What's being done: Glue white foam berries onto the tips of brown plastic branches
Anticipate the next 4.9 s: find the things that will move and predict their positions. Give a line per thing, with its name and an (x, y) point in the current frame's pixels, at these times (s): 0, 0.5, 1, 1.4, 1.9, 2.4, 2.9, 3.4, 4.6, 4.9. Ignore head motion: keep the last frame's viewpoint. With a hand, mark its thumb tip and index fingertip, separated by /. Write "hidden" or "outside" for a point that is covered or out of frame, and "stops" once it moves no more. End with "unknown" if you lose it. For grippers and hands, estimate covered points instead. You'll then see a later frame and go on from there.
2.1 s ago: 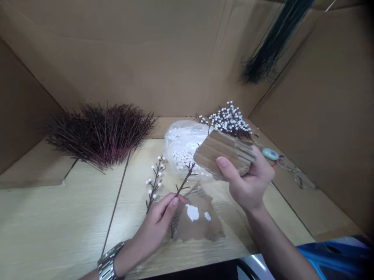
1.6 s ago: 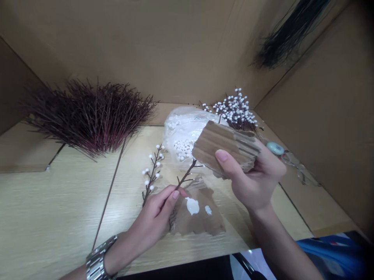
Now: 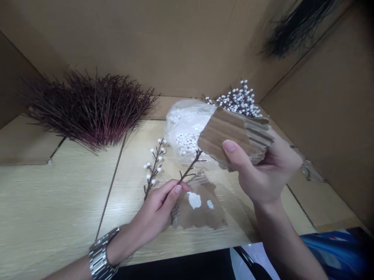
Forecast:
brown plastic branch: (198, 156) (199, 154) (198, 155) (198, 155) (197, 143) (196, 143) (197, 143) (197, 143) (200, 146) (201, 148)
small corrugated cardboard piece: (235, 138) (242, 135) (233, 138) (234, 137) (281, 129) (244, 141) (246, 141) (242, 141) (272, 141) (263, 142)
right hand: (224, 142)/(235, 159) (232, 139)/(237, 147) (224, 141)/(231, 152) (225, 141)/(229, 149) (264, 135)/(275, 128) (235, 144)/(241, 145) (235, 144)/(241, 148) (235, 144)/(240, 144) (255, 145)/(260, 151) (248, 147)/(251, 152)

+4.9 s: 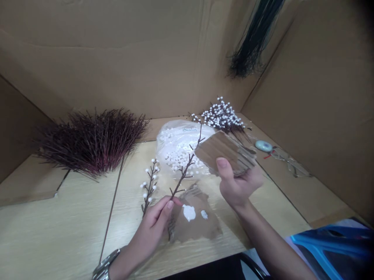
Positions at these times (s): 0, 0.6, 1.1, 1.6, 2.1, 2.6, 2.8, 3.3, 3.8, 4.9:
small corrugated cardboard piece: (225, 154) (219, 153) (218, 154) (232, 144) (220, 141) (217, 142) (218, 142) (223, 141) (227, 144) (233, 146)
right hand: (214, 160)/(218, 163) (212, 158)/(217, 167) (212, 158)/(219, 169) (229, 146)/(230, 145) (219, 139)/(221, 141) (217, 139)/(219, 143) (217, 139)/(219, 143) (222, 138)/(224, 139) (223, 145)/(225, 144) (226, 149)/(228, 145)

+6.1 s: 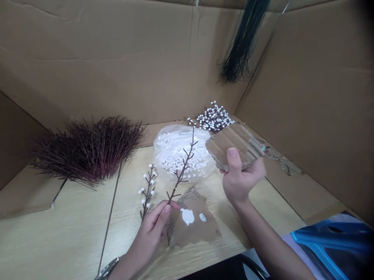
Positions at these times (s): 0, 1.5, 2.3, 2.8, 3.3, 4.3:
brown plastic branch: (185, 164) (188, 166) (190, 168) stops
small corrugated cardboard piece: (235, 146) (240, 142) (233, 151) (235, 154) (229, 154) (280, 160)
right hand: (228, 150)/(231, 147) (232, 145)/(235, 142) (222, 154)/(225, 163) (223, 156)/(227, 161) (222, 156)/(222, 156) (260, 163)/(262, 164)

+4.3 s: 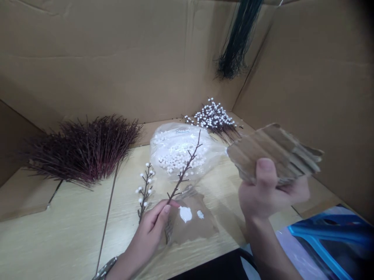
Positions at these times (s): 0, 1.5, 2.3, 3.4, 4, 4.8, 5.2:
brown plastic branch: (188, 165) (173, 160) (172, 161) (160, 162) (162, 165) (169, 166) (171, 166)
small corrugated cardboard piece: (273, 156) (211, 213) stops
white foam berry: hidden hidden hidden (167, 185) (161, 197) (162, 202) (161, 204)
left hand: (169, 206)/(176, 206) (164, 204)/(172, 201) (160, 203)/(169, 203) (151, 202)/(157, 202) (154, 204)/(152, 211) (157, 207)/(152, 215) (157, 208)/(153, 215)
right hand: (255, 159)/(257, 160) (184, 157)/(181, 158) (177, 156)/(178, 154) (165, 190)/(165, 184) (162, 199)/(157, 195) (161, 206)/(159, 198) (161, 208)/(158, 201)

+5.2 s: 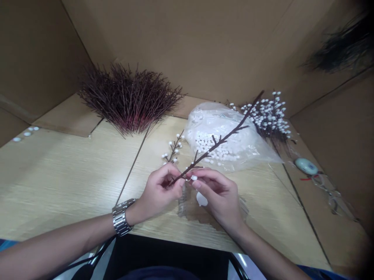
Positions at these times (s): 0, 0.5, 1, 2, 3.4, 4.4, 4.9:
brown plastic branch: (214, 146) (218, 145) (221, 146) (221, 148) (213, 154) (198, 140) (196, 139)
white foam berry: (194, 178) (193, 178) (194, 178) (193, 179) (193, 177) (188, 169) (188, 168)
left hand: (185, 180)/(178, 184) (185, 179)/(179, 183) (186, 180)/(180, 183) (186, 181)/(183, 185) (188, 180)/(186, 184) (184, 169)/(177, 175) (184, 169)/(177, 174)
right hand: (193, 182)/(193, 175) (193, 182)/(193, 175) (193, 182)/(192, 176) (192, 183)/(193, 176) (193, 180)/(192, 175) (205, 136)/(203, 138) (208, 147)/(204, 146)

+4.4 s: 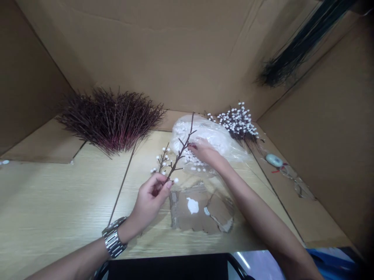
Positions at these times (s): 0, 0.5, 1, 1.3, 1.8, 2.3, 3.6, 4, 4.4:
brown plastic branch: (181, 152) (179, 152) (181, 153) (182, 154) (184, 154) (185, 154) (190, 147) (188, 145) (193, 148)
white foam berry: hidden hidden (213, 189) (209, 187) (208, 191) (210, 198) (187, 273) hidden hidden
right hand: (189, 146)/(188, 148) (192, 157)/(189, 156) (217, 193)/(214, 187) (213, 189)/(210, 185) (212, 194)/(210, 188) (216, 208)/(211, 197) outside (183, 248)/(178, 244) (171, 237)/(166, 227)

